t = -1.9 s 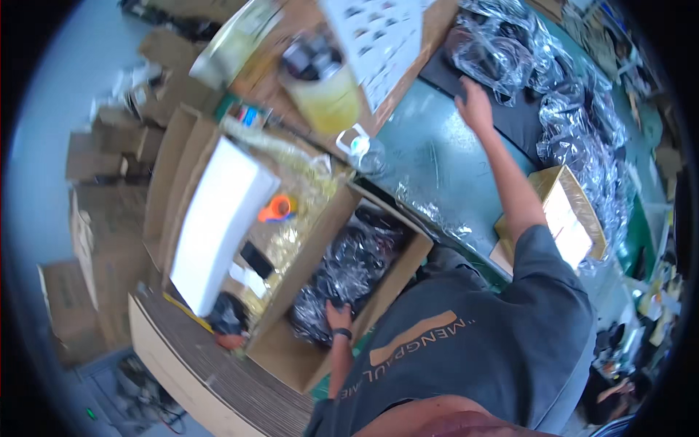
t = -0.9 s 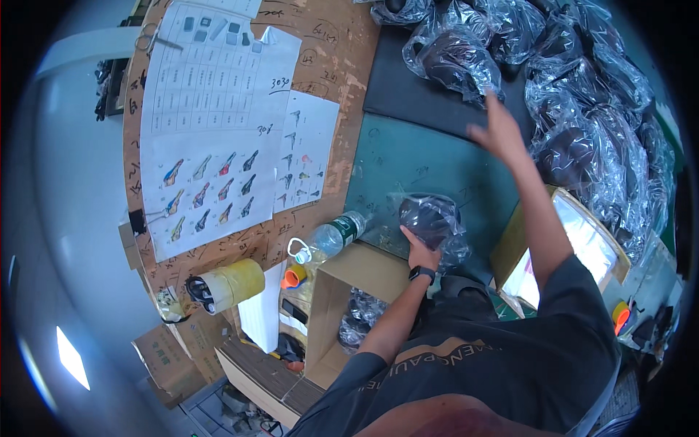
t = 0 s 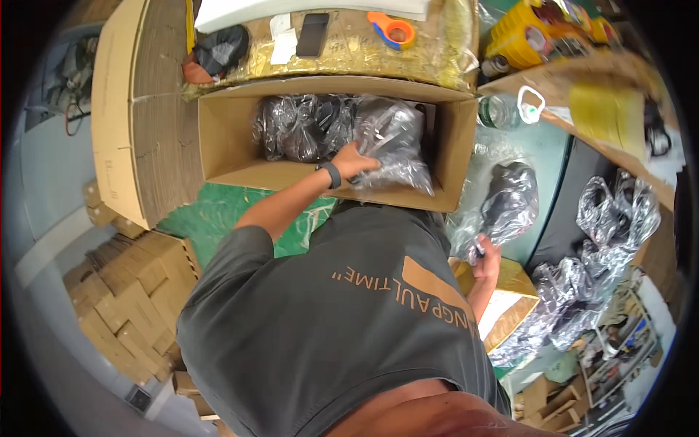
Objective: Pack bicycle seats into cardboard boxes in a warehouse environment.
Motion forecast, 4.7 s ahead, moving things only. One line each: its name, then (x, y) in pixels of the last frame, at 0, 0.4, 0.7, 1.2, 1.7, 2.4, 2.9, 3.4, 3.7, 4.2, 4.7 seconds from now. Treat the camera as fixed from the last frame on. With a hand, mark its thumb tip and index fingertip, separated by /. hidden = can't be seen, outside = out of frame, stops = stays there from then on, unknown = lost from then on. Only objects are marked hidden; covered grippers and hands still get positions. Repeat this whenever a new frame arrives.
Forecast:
dark bicycle seat in clear plastic bag: (390, 137) (317, 129) (336, 118) (342, 125) stops
dark bicycle seat in clear plastic bag: (508, 202) (364, 153) (378, 139) (380, 132) stops
dark bicycle seat in clear plastic bag: (546, 291) (546, 291) (546, 291) (546, 291) (545, 282) (544, 239) (419, 119) (418, 130) (417, 124) (410, 121) (410, 121)
dark bicycle seat in clear plastic bag: hidden hidden hidden hidden (577, 319) (577, 319) (567, 280) (508, 184) (502, 176) (502, 178) (505, 186)
white foam sheet: (311, 8) (311, 8) (311, 8) (311, 8) (311, 8) (311, 8) (311, 8) (311, 8) (311, 8) outside outside
left hand: (377, 166)/(370, 148) (338, 159)/(327, 143) (336, 140)/(318, 123) (325, 129)/(316, 115) (451, 169)/(461, 146) (520, 251)/(540, 219) (403, 180)/(403, 183) (420, 159)/(395, 129) (430, 137)/(419, 132) outside (360, 24)/(361, 23)
right hand: (483, 233)/(484, 224) (398, 124)/(389, 122) (373, 120)/(368, 104) (524, 226)/(537, 213) (542, 281)/(556, 278) (562, 317)/(573, 329) (542, 288)/(562, 292) (486, 209)/(510, 211) (488, 200)/(496, 199) (492, 209)/(499, 213) (488, 211)/(494, 214)

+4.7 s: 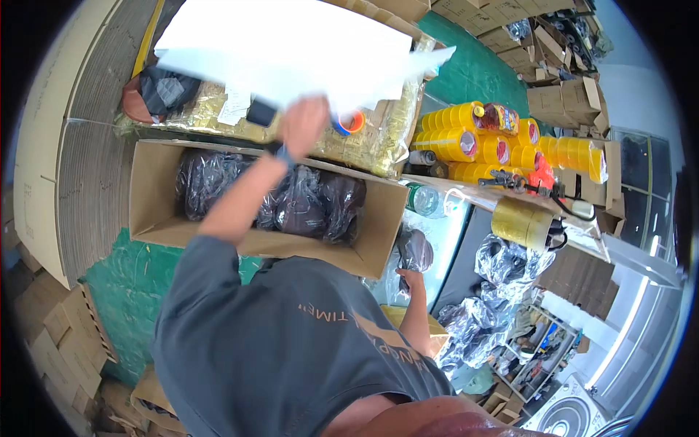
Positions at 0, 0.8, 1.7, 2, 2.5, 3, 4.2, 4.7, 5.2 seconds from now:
dark bicycle seat in clear plastic bag: (414, 251) (427, 273) (424, 282) (365, 275) (187, 211) (205, 178) hidden hidden (204, 174)
dark bicycle seat in clear plastic bag: hidden (475, 340) (473, 301) (476, 292) (244, 207) (236, 200) stops
dark bicycle seat in clear plastic bag: hidden hidden hidden hidden hidden hidden (437, 327) (492, 338) (381, 305)
dark bicycle seat in clear plastic bag: hidden hidden hidden hidden hidden hidden hidden (459, 317) (446, 278)
white foam sheet: (297, 60) (296, 209) stops
left hand: (322, 112)/(323, 111) (414, 321)/(414, 301) (407, 329)/(406, 308) (342, 303)/(346, 272) (183, 195)/(192, 191) (210, 201)/(202, 199) (423, 291)/(437, 285) (460, 318)/(484, 319) (383, 277)/(392, 275)
right hand: (396, 270)/(401, 271) (444, 324)/(452, 316) (461, 309)/(472, 302) (438, 313)/(441, 300) (261, 218)/(261, 220) (275, 243)/(276, 224) (444, 329)/(444, 338) (468, 337)/(482, 330) (406, 301)/(411, 285)

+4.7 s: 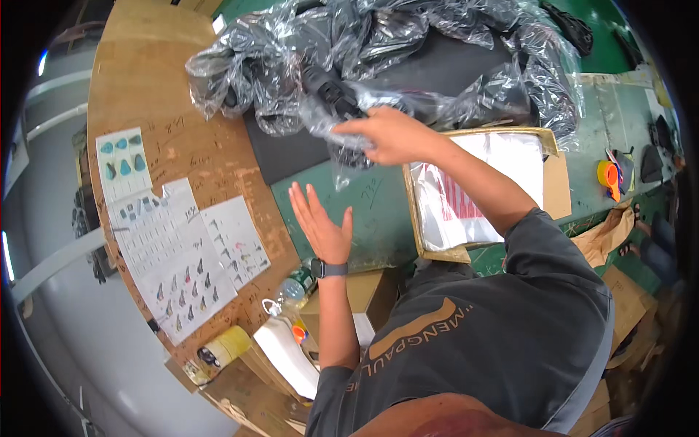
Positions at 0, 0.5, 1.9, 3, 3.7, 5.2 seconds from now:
dark bicycle seat in clear plastic bag: (352, 387) (352, 387) (352, 387) (375, 373) (372, 369) (358, 372)
dark bicycle seat in clear plastic bag: (333, 98) (406, 259) (375, 350) (381, 344) stops
dark bicycle seat in clear plastic bag: (377, 115) (341, 191) (345, 292) (375, 308) (372, 304) (344, 342)
left hand: (348, 208)/(312, 183) (385, 255)/(382, 240) (364, 344)/(364, 343) (380, 339)/(387, 346) (382, 345)/(389, 350) (357, 333)/(336, 337)
right hand: (372, 148)/(340, 127) (385, 253)/(365, 252) (359, 310)/(368, 296) (389, 301)/(390, 297) (392, 306)/(387, 296) (456, 101)/(448, 84)

